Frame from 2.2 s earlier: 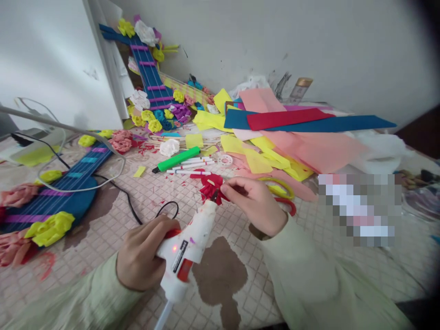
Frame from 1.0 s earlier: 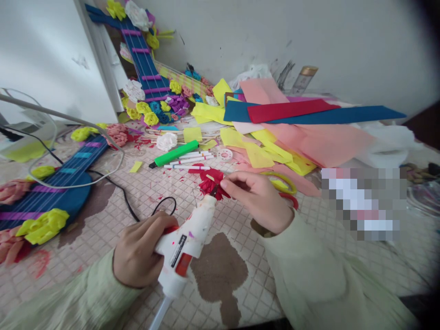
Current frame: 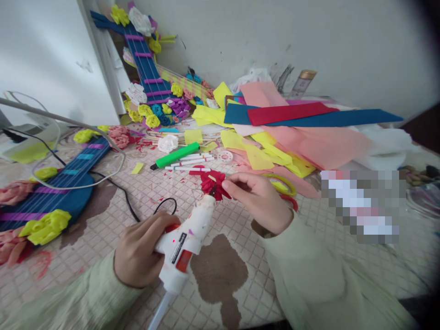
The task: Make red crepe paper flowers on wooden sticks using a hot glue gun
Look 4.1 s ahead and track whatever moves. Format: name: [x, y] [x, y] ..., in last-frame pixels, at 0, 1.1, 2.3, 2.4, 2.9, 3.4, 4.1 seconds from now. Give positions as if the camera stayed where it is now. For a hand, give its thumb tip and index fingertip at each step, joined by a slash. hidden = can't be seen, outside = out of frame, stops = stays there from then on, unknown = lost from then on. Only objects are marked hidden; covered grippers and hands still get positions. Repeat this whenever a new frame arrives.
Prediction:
white hot glue gun: [184, 244] hidden [119, 156] stops
red crepe paper flower: [213, 186] [212, 187] [212, 188] [212, 189] [204, 200] [198, 208] [197, 208]
thin wooden stick: [232, 183] [229, 181] [230, 180] [230, 181] [216, 193] [207, 199] [205, 204]
right hand: [222, 184]/[221, 190] [223, 182]/[223, 188] [223, 182]/[223, 187] [223, 182]/[224, 188] [214, 194]/[214, 200] [210, 200]/[210, 204] [208, 205]/[210, 208]

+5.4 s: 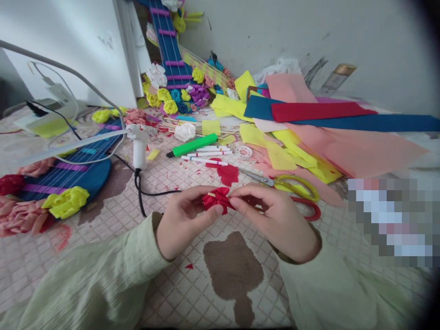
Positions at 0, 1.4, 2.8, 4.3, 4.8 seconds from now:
thin wooden stick: [228, 197] [235, 195] [236, 197] [250, 213] [239, 215]
left hand: [224, 209]/[223, 196] [223, 208]/[227, 197] [222, 206]/[222, 196] [231, 220]/[219, 222] [228, 216]/[216, 225]
right hand: [232, 200]/[229, 203] [239, 197]/[241, 201] [244, 193]/[241, 198] [235, 210]/[227, 210] [233, 214]/[235, 218]

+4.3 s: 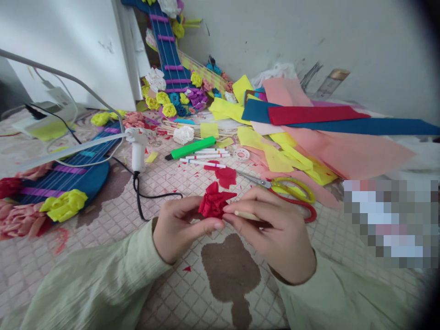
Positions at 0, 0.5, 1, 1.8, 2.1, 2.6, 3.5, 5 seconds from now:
red crepe paper flower: [214, 202] [215, 202] [211, 193] [226, 220] [225, 216] [224, 216] [219, 214] [213, 205]
thin wooden stick: [246, 215] [236, 217] [260, 202] [243, 204] [243, 201] [241, 201] [248, 203] [238, 201]
left hand: [228, 222]/[216, 225] [225, 218]/[213, 227] [220, 208]/[216, 217] [227, 232]/[230, 228] [228, 229]/[231, 220] [228, 226]/[221, 212] [228, 225]/[220, 207] [222, 213]/[217, 200]
right hand: [231, 213]/[224, 213] [229, 216]/[231, 220] [247, 203]/[247, 209] [230, 209]/[229, 217] [229, 205]/[227, 211] [229, 203]/[233, 214] [238, 209]/[224, 202] [242, 204]/[230, 199]

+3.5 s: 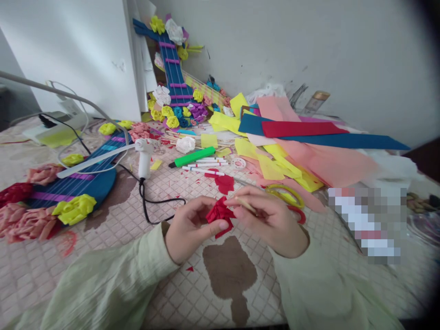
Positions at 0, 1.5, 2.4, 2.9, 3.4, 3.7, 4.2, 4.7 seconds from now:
red crepe paper flower: [221, 215] [216, 208] stops
thin wooden stick: [245, 205] [237, 204] [234, 205] stops
left hand: [229, 224]/[221, 209] [224, 215]/[219, 204] [221, 213]/[221, 201] stops
right hand: [237, 210]/[225, 205] [241, 206]/[230, 203] [241, 205]/[230, 205] [242, 207]/[227, 206] [242, 205]/[231, 206] stops

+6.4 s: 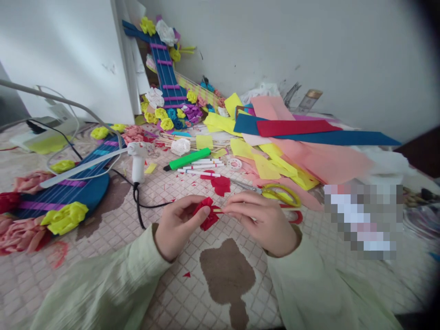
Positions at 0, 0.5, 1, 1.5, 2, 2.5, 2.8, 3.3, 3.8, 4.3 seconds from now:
thin wooden stick: [223, 210] [246, 189] [220, 186] [223, 197] [230, 194] [214, 199] [211, 203] stops
left hand: [211, 209]/[210, 205] [208, 203]/[205, 197] [207, 203]/[208, 201] [214, 210]/[211, 206] [213, 208]/[211, 202] [211, 207]/[211, 202] [213, 211]/[211, 202] [211, 207]/[212, 201] [212, 207]/[214, 204] [212, 207]/[215, 205]
right hand: [233, 209]/[221, 214] [229, 195]/[225, 184] [208, 194]/[215, 201] [215, 201]/[221, 208] [220, 196]/[215, 197] [220, 203]/[210, 196] [219, 205]/[210, 189] [218, 203]/[212, 196] [218, 203]/[207, 201] [218, 204]/[206, 200]

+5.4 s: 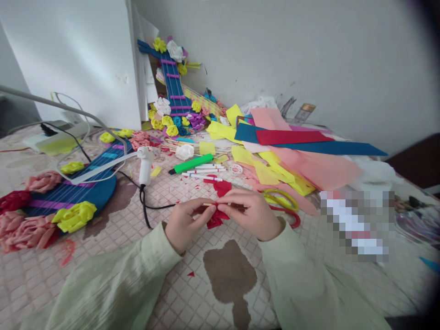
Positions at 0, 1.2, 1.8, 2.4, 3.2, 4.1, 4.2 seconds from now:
red crepe paper flower: [216, 215] [214, 215] [214, 216] [214, 215] [218, 211] [224, 198] [224, 198]
thin wooden stick: [217, 204] [227, 204] [224, 207] [224, 207] [232, 202] [240, 193] [242, 192]
left hand: [214, 208]/[219, 208] [221, 218]/[219, 212] [218, 220]/[220, 214] [214, 209]/[219, 212] [215, 209]/[216, 206] [162, 174]/[155, 181] [155, 171]/[144, 171]
right hand: [220, 206]/[215, 205] [221, 206]/[218, 209] [222, 210]/[219, 211] [221, 211]/[217, 209] [222, 203]/[221, 207] [231, 194]/[231, 202] [232, 193]/[232, 201]

